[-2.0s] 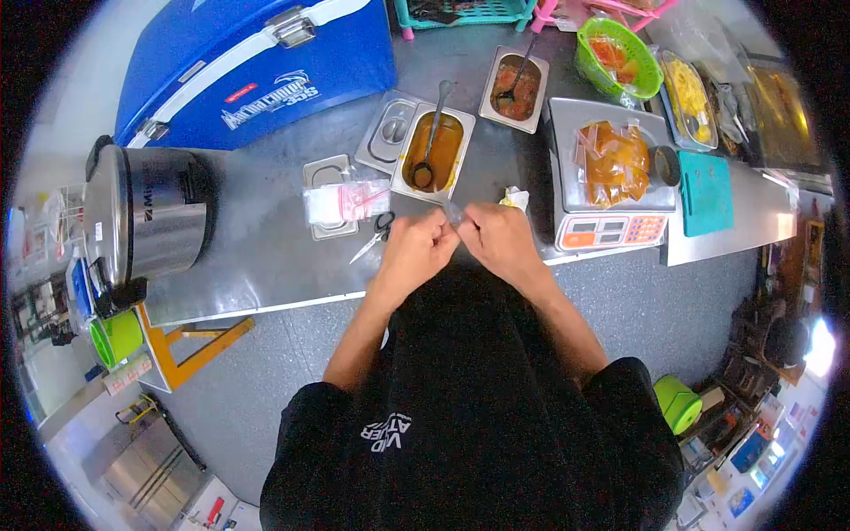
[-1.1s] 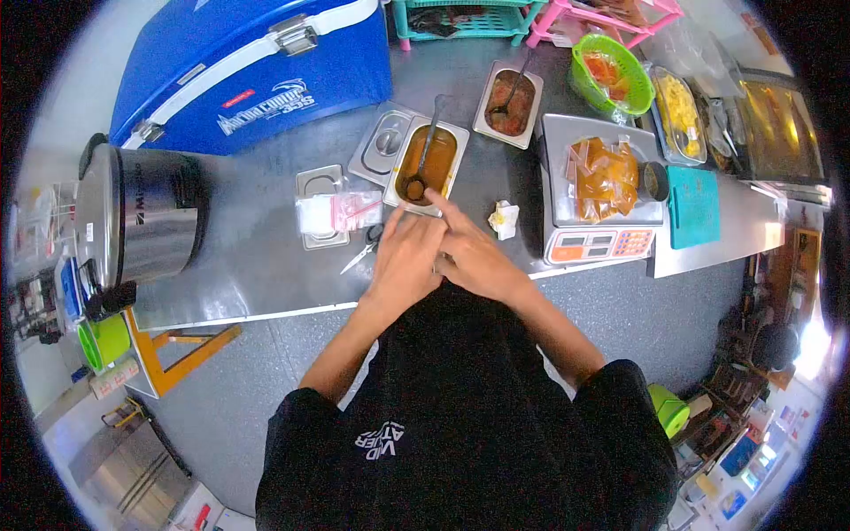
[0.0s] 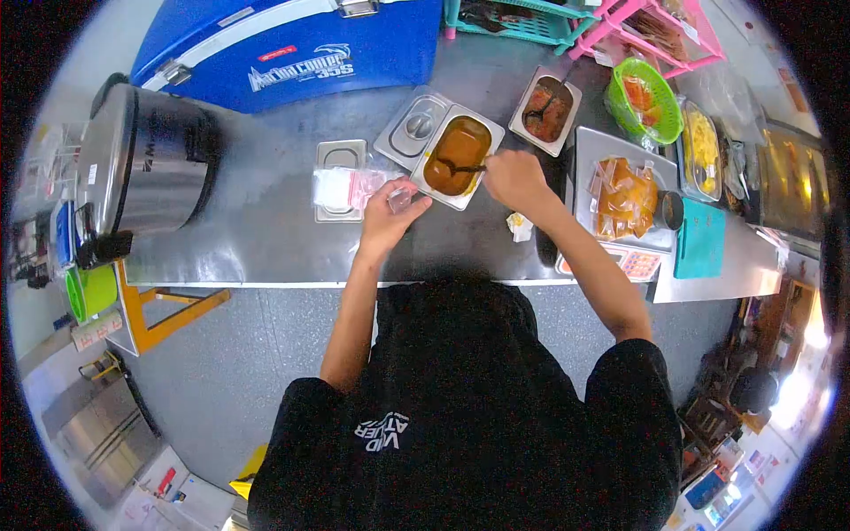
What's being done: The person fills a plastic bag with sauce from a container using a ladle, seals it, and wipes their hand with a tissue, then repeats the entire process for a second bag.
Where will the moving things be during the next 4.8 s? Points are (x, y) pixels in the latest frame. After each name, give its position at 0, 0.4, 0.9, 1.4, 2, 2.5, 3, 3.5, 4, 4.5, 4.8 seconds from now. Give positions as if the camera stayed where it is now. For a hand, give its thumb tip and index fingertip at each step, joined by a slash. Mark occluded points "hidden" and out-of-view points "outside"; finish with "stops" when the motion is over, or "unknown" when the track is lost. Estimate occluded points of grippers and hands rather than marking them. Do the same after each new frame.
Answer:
black sauce ladle: (473, 169) (487, 177) (494, 176) (499, 162) (502, 157) (500, 157) (515, 123) (516, 124) (522, 119) stops
small clear zip bag: (398, 200) (401, 202) (383, 192) (375, 183) (384, 163) (398, 150) (452, 132) (469, 130) (473, 127) stops
left hand: (428, 202)/(416, 189) (427, 208)/(413, 190) (410, 196)/(398, 186) (405, 180)/(391, 167) (410, 162)/(394, 143) (409, 151)/(399, 132) (456, 131)/(453, 118) (489, 134)/(481, 111) (495, 132)/(486, 105) (505, 126)/(490, 100) (504, 130)/(491, 98)
right hand: (487, 177)/(496, 172) (511, 183)/(513, 183) (524, 188)/(521, 194) (535, 181)/(535, 181) (532, 177)/(534, 178) (531, 178)/(530, 179) (559, 155)/(558, 153) (562, 157)/(562, 154) (568, 154)/(570, 148) (571, 150)/(575, 144) (573, 149)/(578, 142)

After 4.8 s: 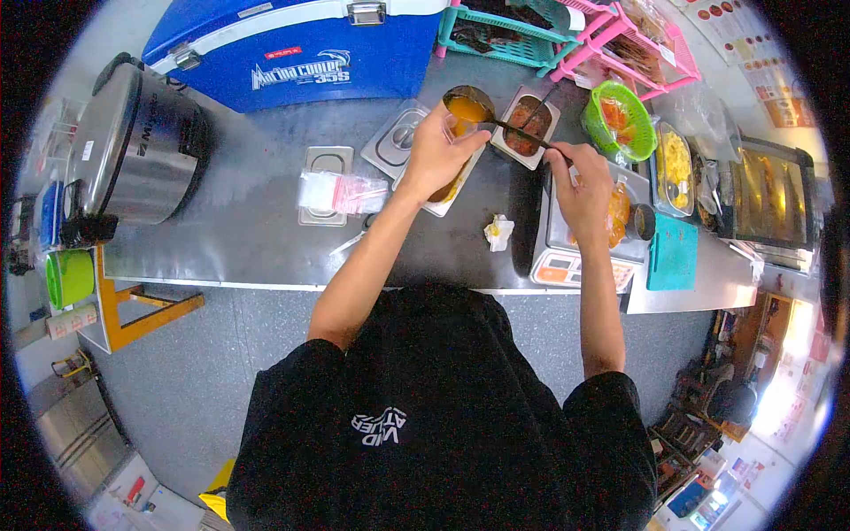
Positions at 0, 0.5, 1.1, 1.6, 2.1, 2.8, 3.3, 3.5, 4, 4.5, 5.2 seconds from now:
black sauce ladle: (505, 126) (498, 125) (492, 127) (494, 124) (462, 172) (442, 155) stops
small clear zip bag: (461, 129) (456, 129) (448, 134) (443, 138) (404, 163) (470, 149) (509, 242) (531, 257) (596, 215) stops
left hand: (487, 137)/(478, 108) (483, 137)/(473, 109) (474, 138)/(462, 114) (464, 141)/(450, 124) (435, 160)/(435, 117) (475, 124)/(483, 128) (512, 237)/(515, 230) (524, 240)/(530, 225) (455, 239)/(453, 240) (472, 252)/(483, 211) (367, 205)/(364, 188)
right hand: (550, 155)/(554, 148) (554, 154)/(560, 142) (541, 156)/(548, 144) (541, 157)/(544, 148) (497, 153)/(499, 140) (525, 137)/(519, 137) (548, 250)/(549, 248) (572, 259)/(572, 255) (557, 238)/(558, 229) (496, 235)/(487, 224) (503, 222)/(513, 239)

